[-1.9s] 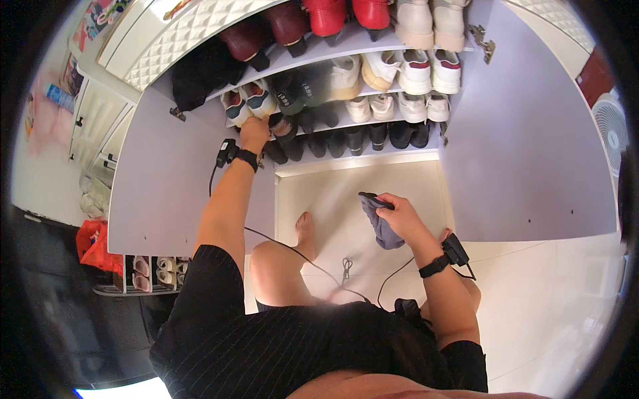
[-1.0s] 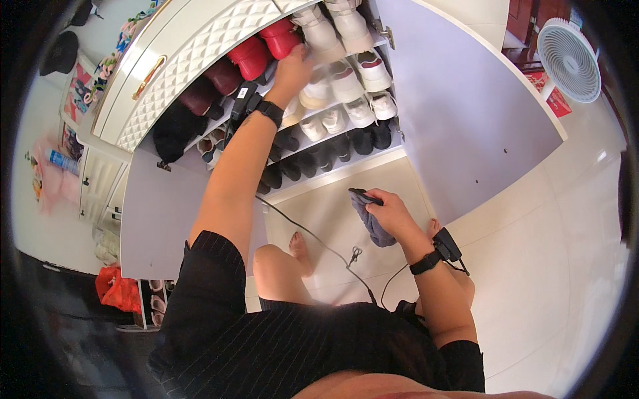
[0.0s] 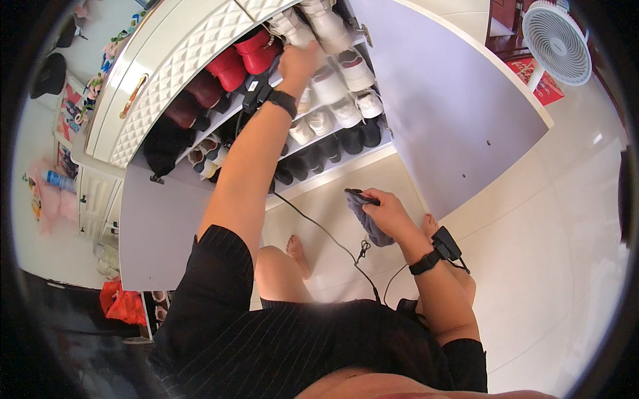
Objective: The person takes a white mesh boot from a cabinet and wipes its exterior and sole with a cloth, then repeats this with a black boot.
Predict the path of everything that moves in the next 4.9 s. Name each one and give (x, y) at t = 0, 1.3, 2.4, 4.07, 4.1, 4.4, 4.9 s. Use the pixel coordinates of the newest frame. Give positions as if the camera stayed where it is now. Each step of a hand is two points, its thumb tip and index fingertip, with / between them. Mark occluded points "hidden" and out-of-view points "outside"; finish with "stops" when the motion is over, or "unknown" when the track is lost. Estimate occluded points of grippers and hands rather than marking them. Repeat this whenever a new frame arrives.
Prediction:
white mesh boot: (294, 29) (340, 193) (316, 173) (315, 188) (315, 188) (314, 188) (318, 180)
gray cloth: (369, 219) (374, 220) (334, 213) (345, 221) (343, 214) (332, 193) (314, 214)
left hand: (319, 42)/(291, 50) (340, 223)/(335, 197) (310, 179)/(322, 173) (304, 187)/(315, 184) (303, 187)/(316, 184) (306, 185)/(320, 182) (310, 184)/(325, 181)
right hand: (365, 208)/(361, 200) (353, 189)/(361, 190) (334, 196)/(333, 185) (340, 198)/(332, 184) (340, 195)/(332, 180) (334, 205)/(328, 187) (321, 214)/(316, 198)

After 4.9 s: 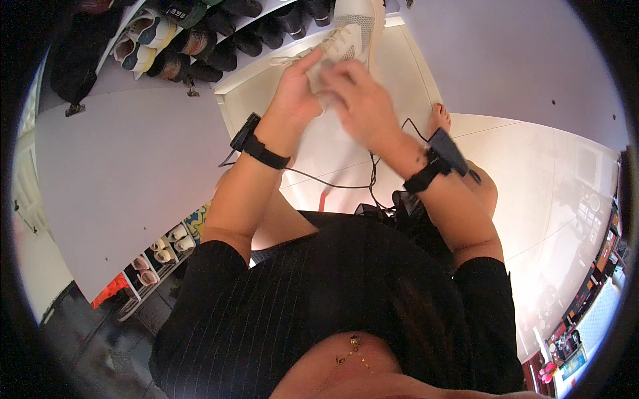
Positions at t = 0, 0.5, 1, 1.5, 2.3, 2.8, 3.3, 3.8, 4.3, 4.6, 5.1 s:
white mesh boot: (344, 42) (346, 45) (342, 46) (337, 64) (327, 78) (332, 88) (331, 99) (352, 91) (349, 89) (350, 84) (345, 80)
gray cloth: (329, 92) (348, 124) (371, 95) (386, 78) (383, 108) (384, 116) (407, 96) (402, 103) (350, 58) (395, 103) (406, 89)
left hand: (318, 49)/(337, 46) (318, 58)/(334, 56) (331, 57)/(343, 52) (354, 96)/(359, 79) (346, 119)/(357, 101) (347, 143)/(344, 132) (350, 144)/(350, 133) (350, 138)/(351, 130) (352, 139)/(353, 133) (347, 139)/(346, 132) (341, 131)/(340, 125)
right hand: (340, 92)/(333, 69) (340, 92)/(331, 70) (385, 49)/(378, 30) (411, 39)/(406, 22) (361, 61)/(352, 51) (352, 68)/(342, 59) (341, 80)/(328, 72) (381, 51)/(375, 40) (365, 60)/(358, 51) (365, 57)/(357, 48) (399, 44)/(396, 34)

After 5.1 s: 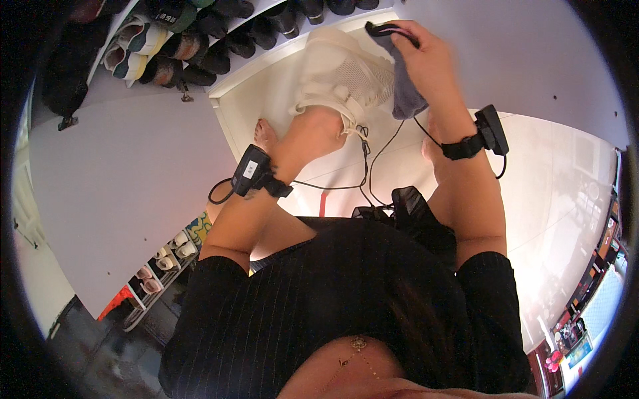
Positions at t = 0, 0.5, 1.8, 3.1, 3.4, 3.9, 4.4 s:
white mesh boot: (339, 78) (324, 71) (330, 70) (308, 81) (318, 78) (324, 73) (331, 61)
gray cloth: (403, 84) (366, 67) (379, 87) (363, 127) (364, 130) (363, 85) (361, 32)
left hand: (338, 131)/(336, 124) (340, 99)/(341, 84) (330, 93)/(329, 91) (325, 125)/(327, 123) (329, 120)/(335, 116) (308, 65)/(332, 65) (305, 63)/(324, 57)
right hand: (393, 37)/(390, 27) (361, 67)/(351, 55) (380, 53)/(376, 40) (329, 92)/(337, 81) (336, 95)/(342, 86) (327, 103)/(330, 97) (362, 45)/(358, 26)

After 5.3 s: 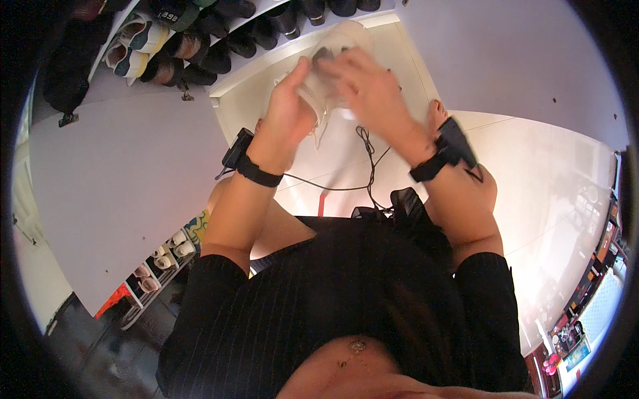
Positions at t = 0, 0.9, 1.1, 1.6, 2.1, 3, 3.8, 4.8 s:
white mesh boot: (324, 75) (321, 79) (320, 80) (333, 69) (314, 70) (312, 74) (339, 90) (299, 50)
gray cloth: (323, 62) (340, 89) (343, 95) (385, 71) (365, 79) (330, 67) (398, 111) (365, 77)
left hand: (302, 57)/(328, 54) (301, 54)/(325, 52) (300, 57)/(324, 54) (299, 54)/(327, 51) (351, 96)/(348, 88) (339, 122)/(340, 110) (342, 148)/(337, 142) (261, 49)/(279, 41)
right hand: (337, 82)/(329, 65) (345, 69)/(337, 52) (349, 72)/(331, 52) (402, 30)/(391, 12) (369, 61)/(353, 49) (353, 81)/(330, 75) (380, 70)/(363, 68) (367, 94)/(355, 74)

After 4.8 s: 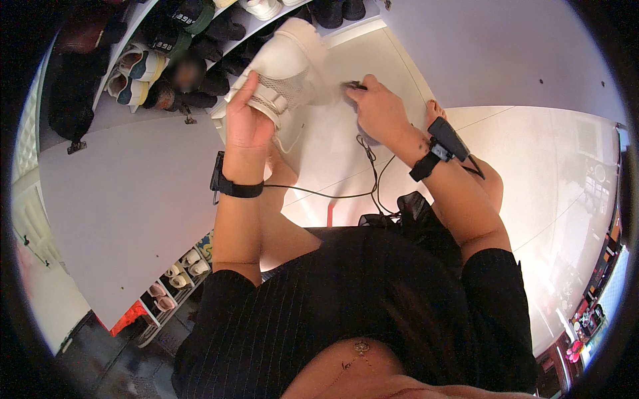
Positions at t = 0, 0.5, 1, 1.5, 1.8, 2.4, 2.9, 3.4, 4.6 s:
white mesh boot: (287, 68) (278, 65) (315, 86) (330, 71) (326, 73) (319, 73) (319, 72) (318, 71) (312, 57)
gray cloth: (354, 87) (365, 112) (401, 99) (370, 40) (350, 105) (345, 104) (338, 93) (339, 71) (359, 97)
left hand: (250, 71)/(267, 62) (220, 75)/(242, 56) (270, 86)/(289, 80) (289, 69)/(328, 64) (292, 68)/(328, 64) (287, 69)/(318, 61) unknown
right hand: (358, 103)/(345, 85) (347, 100)/(357, 80) (378, 72)/(384, 65) (365, 58)/(368, 40) (347, 71)/(343, 53) (337, 87)/(325, 66) (335, 92)/(324, 71) (342, 80)/(333, 58) (359, 71)/(349, 49)

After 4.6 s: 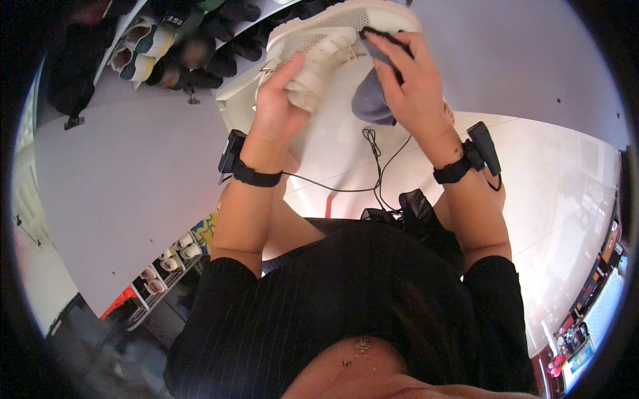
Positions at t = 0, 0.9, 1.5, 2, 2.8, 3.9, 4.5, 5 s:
white mesh boot: (329, 45) (323, 57) (330, 58) (330, 52) (330, 55) (327, 50) outside outside
gray cloth: (374, 92) (345, 65) (343, 77) (370, 74) (362, 70) (376, 116) (372, 109) (408, 88)
left hand: (294, 50)/(322, 38) (318, 89)/(329, 74) (320, 89)/(335, 72) (269, 64)/(283, 59) (270, 63)/(288, 55) (276, 68)/(289, 62) outside (272, 34)/(292, 10)
right hand: (377, 66)/(369, 41) (352, 81)/(334, 60) (349, 97)/(327, 78) (372, 71)/(366, 42) (365, 77)/(350, 50) (365, 80)/(381, 53) (383, 46)/(359, 35) (427, 27)/(397, 19)

